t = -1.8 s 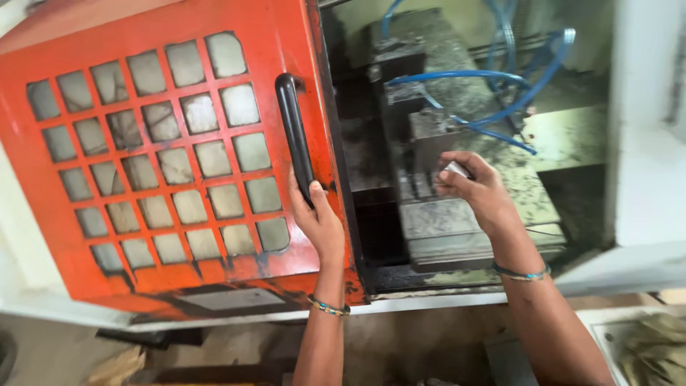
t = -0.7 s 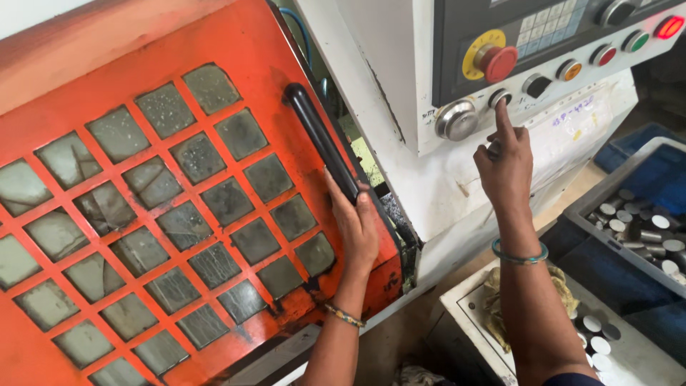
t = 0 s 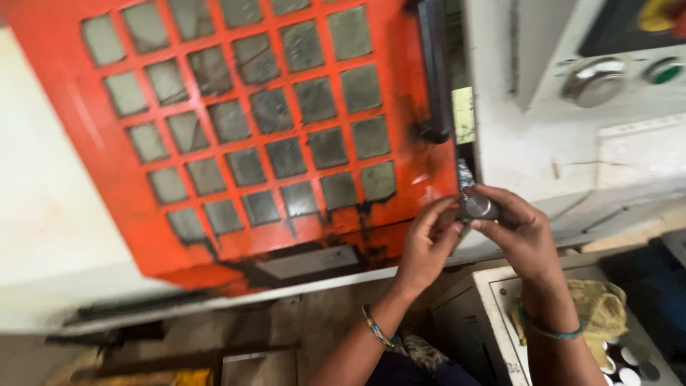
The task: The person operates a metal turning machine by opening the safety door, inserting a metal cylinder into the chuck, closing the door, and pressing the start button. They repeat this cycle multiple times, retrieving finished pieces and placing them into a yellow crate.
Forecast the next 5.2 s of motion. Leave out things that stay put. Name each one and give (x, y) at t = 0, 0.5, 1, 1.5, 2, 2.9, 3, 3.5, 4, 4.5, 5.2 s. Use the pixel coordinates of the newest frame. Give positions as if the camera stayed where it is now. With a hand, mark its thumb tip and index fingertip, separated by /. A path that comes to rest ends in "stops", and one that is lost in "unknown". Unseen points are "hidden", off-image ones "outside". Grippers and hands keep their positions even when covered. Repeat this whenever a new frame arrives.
machined metal cylinder: (477, 206) (384, 260) (230, 346) outside outside outside outside outside outside hidden hidden
left hand: (460, 226)/(456, 195) (386, 272)/(374, 243) (253, 342)/(231, 324) outside outside outside outside outside (213, 377)/(211, 366) (320, 316)/(322, 306) (524, 300)/(528, 292)
right hand: (474, 223)/(477, 187) (389, 277)/(380, 251) (256, 341)/(232, 319) outside outside outside outside outside (236, 344)/(232, 338) (342, 302)/(337, 293) (550, 291)/(552, 277)

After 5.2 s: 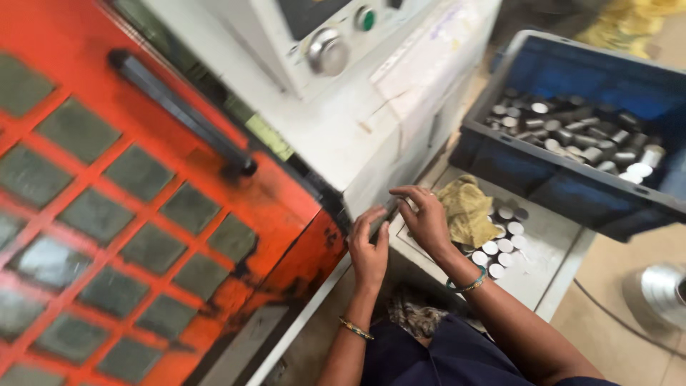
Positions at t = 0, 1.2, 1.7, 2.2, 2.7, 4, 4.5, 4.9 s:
yellowish cloth rag: (467, 211) (431, 196) (425, 195) (429, 200) (432, 216) (437, 205) stops
raw steel cylinder blank: hidden hidden hidden hidden (443, 173) (370, 208) (327, 233) (286, 248)
left hand: (386, 225)/(384, 217) (410, 193)/(411, 166) (398, 194)/(393, 174) (404, 209)/(398, 187) (435, 221)/(439, 198) (376, 221)/(354, 196) (333, 244)/(307, 230) (290, 261)/(265, 249)
right hand: (400, 203)/(395, 192) (427, 175)/(427, 163) (457, 209)/(455, 202) (454, 208)/(452, 201) (444, 185)/(449, 166) (382, 201)/(360, 192) (345, 245)/(324, 219) (294, 262)/(281, 234)

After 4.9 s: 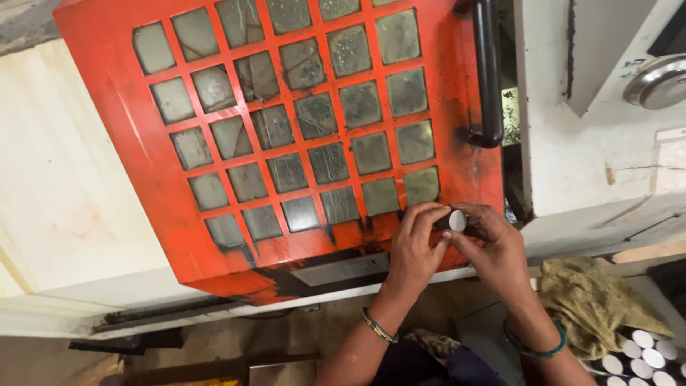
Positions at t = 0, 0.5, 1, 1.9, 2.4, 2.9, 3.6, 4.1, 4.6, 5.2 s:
raw steel cylinder blank: (456, 221) (434, 180) (422, 161) (405, 176) (404, 180) (403, 178) (402, 179) (404, 180) stops
left hand: (451, 233)/(445, 208) (381, 192)/(378, 175) (379, 196)/(381, 180) (402, 186)/(397, 163) (402, 190)/(405, 167) (402, 192)/(400, 169) (398, 191)/(392, 180) (404, 193)/(395, 169) stops
right hand: (450, 236)/(457, 208) (437, 190)/(446, 165) (420, 174)/(429, 148) (415, 190)/(419, 163) (410, 193)/(415, 163) (409, 194)/(414, 163) (407, 195)/(412, 160) (413, 196)/(413, 170) stops

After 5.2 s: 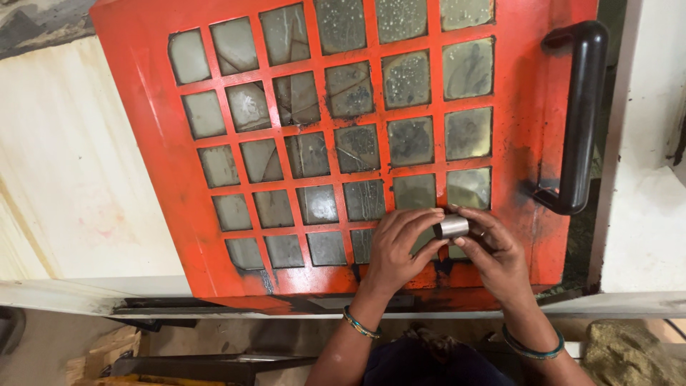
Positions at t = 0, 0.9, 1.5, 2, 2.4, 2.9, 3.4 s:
left hand: (447, 243)/(439, 216) (442, 243)/(438, 221) (442, 243)/(432, 226) stops

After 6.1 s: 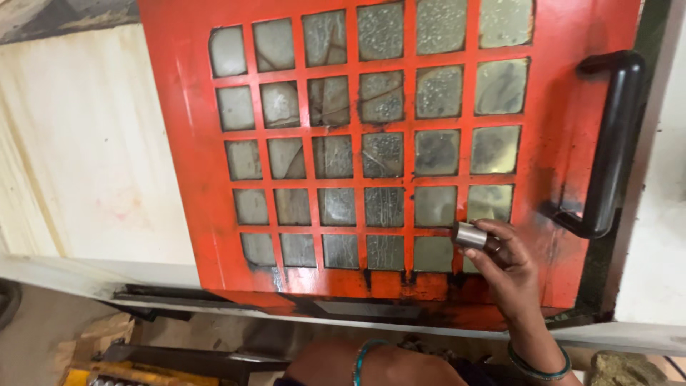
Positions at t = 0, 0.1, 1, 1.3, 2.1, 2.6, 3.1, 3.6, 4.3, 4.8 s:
orange sliding safety door: (357, 155) (357, 155) (357, 155) (357, 155) (357, 155) (354, 155) (276, 159) (144, 162) (95, 176) (95, 176)
raw steel cylinder blank: (469, 236) (469, 236) (497, 225) (500, 225) (526, 240) (547, 257) (464, 260) (406, 230) (391, 128) (391, 123)
right hand: (471, 254)/(480, 226) (471, 254)/(481, 224) (494, 240)/(508, 216) (496, 238)/(510, 218) (521, 253)/(535, 229) (534, 266)/(556, 247) (463, 273)/(472, 255) (403, 241)/(406, 230) (394, 113)/(392, 113) (372, 92)/(373, 102)

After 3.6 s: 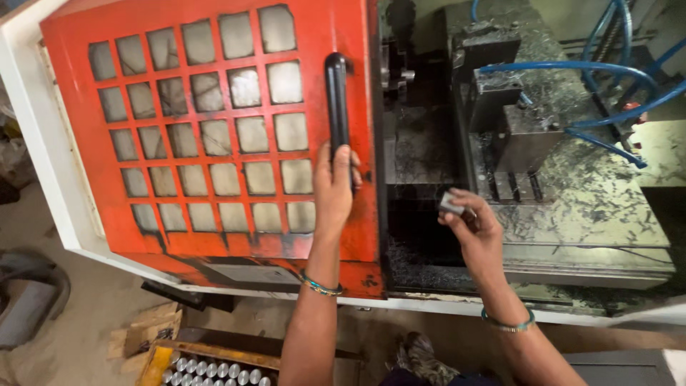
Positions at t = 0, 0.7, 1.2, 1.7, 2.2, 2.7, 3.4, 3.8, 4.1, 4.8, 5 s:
orange sliding safety door: (200, 138) (159, 150) (159, 150) (159, 150) (159, 150) (159, 150) (159, 150) (159, 150) (159, 150) (160, 143) (160, 141)
raw steel cylinder blank: (452, 204) (426, 111) (425, 106) (425, 102) (405, 89) (406, 89) (403, 90) (403, 91) (401, 89) (402, 88) (402, 84)
left hand: (343, 147)/(350, 143) (301, 180)/(292, 167) (288, 194)/(279, 179) (283, 191)/(276, 177) (287, 192)/(277, 177) (285, 195)/(276, 179) (273, 200)/(266, 188) (272, 204)/(264, 190) (271, 199)/(263, 186) (279, 191)/(269, 176) (285, 182)/(273, 168)
right hand: (449, 215)/(453, 203) (430, 95)/(427, 95) (406, 75)/(406, 87) (423, 80)/(417, 82) (410, 79)/(409, 82) (410, 82)/(410, 92) (408, 81)/(408, 94) (407, 83)/(408, 95) (406, 80)/(406, 92) (401, 81)/(403, 85) (401, 80)/(404, 82)

